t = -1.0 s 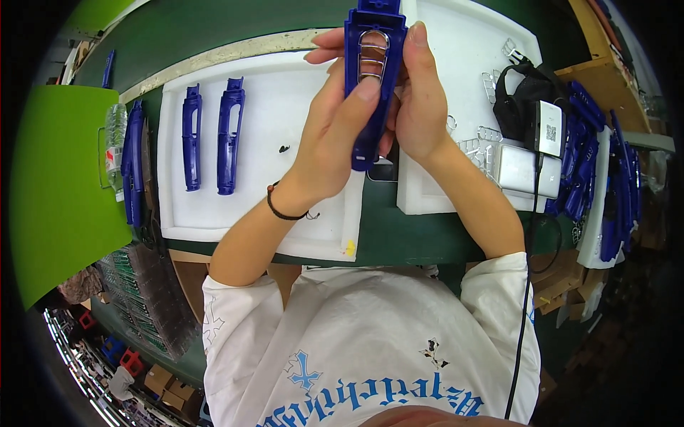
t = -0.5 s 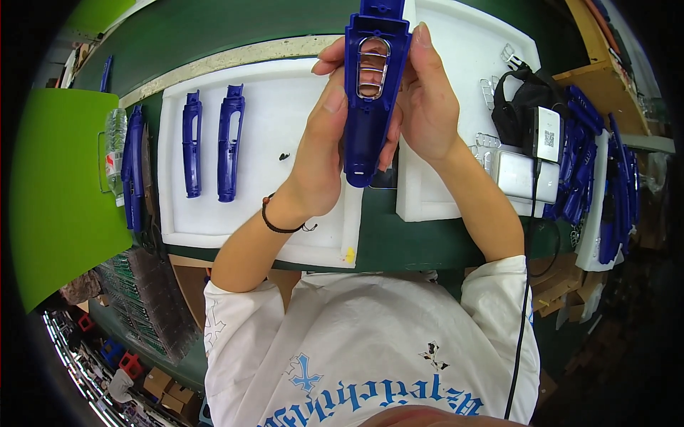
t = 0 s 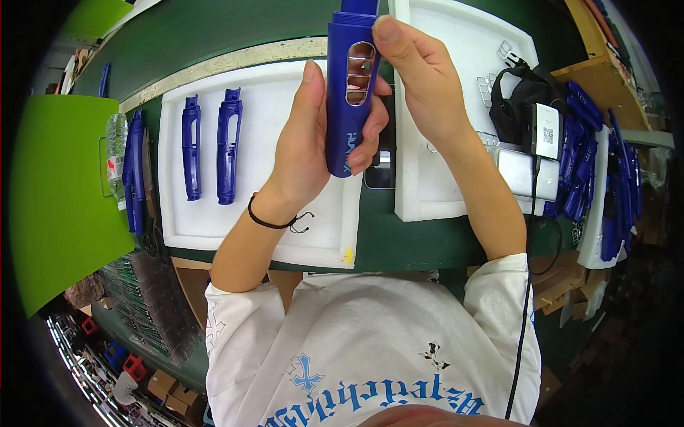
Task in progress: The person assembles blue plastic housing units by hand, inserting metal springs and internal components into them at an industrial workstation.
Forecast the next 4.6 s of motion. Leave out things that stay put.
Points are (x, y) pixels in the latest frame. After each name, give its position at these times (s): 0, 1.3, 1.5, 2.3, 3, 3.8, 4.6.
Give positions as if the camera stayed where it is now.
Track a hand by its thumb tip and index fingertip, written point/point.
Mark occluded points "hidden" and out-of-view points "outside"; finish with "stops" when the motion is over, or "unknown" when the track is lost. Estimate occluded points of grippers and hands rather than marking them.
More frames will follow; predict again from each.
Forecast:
blue plastic housing with metal insert: (351, 91) (261, 10) stops
blue plastic housing shell: (229, 146) (229, 146) (233, 142) (348, 81) (357, 86) (353, 87) (369, 81)
chrome oval ladder insert: hidden (439, 135) (439, 135) (424, 139) (431, 104) (355, 59) hidden
left hand: (295, 61)/(387, 91) (241, 136)/(217, 126) (248, 139)/(222, 129) (351, 95)/(362, 61) (360, 97)/(372, 69) (359, 91)/(370, 68) (370, 79)/(377, 63)
right hand: (369, 30)/(358, 53) (359, 19)/outside (444, 118)/(451, 100) (438, 147)/(429, 125) (439, 100)/(436, 75) (381, 67)/(381, 16) (376, 45)/(340, 53)

